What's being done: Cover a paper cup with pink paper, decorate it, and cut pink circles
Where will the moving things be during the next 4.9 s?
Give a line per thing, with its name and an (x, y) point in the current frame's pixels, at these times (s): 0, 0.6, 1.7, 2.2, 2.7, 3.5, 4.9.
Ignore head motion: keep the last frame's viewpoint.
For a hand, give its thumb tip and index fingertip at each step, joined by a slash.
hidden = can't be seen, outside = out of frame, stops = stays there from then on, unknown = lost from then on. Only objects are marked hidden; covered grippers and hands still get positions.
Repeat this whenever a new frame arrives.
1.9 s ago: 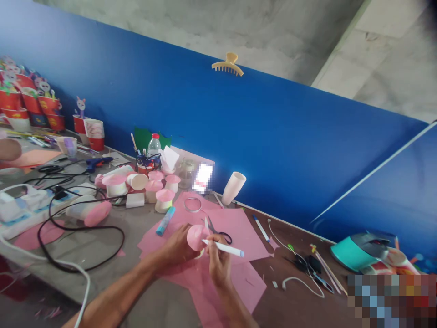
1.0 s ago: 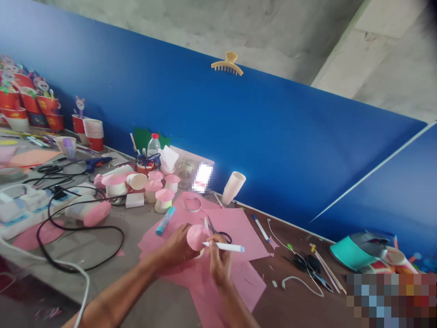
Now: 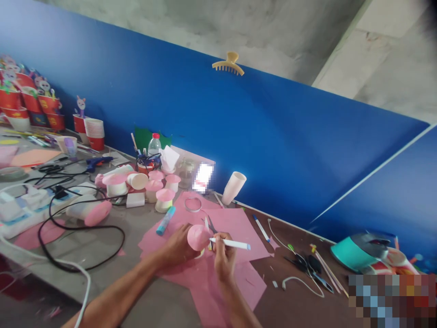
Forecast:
white marker with light blue end: (231, 243) (228, 244) (228, 247) (227, 248) (225, 252) (219, 252) (223, 251)
left hand: (194, 249)/(197, 238) (197, 248)/(199, 239) (198, 245)/(197, 229) unknown
right hand: (219, 234)/(213, 242) (217, 234)/(211, 242) (221, 231)/(215, 227) (219, 232)/(214, 227) (217, 237)/(210, 232) (210, 238)/(206, 239) (214, 237)/(209, 241)

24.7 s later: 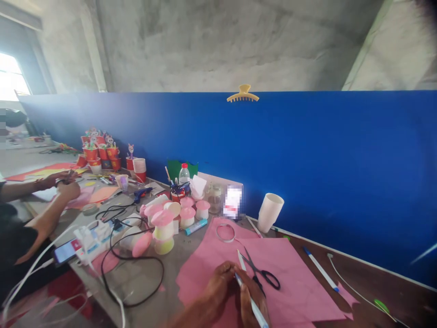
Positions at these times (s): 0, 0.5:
white marker with light blue end: (247, 297) (240, 283)
left hand: (242, 268)/(239, 275) (225, 253)/(221, 245)

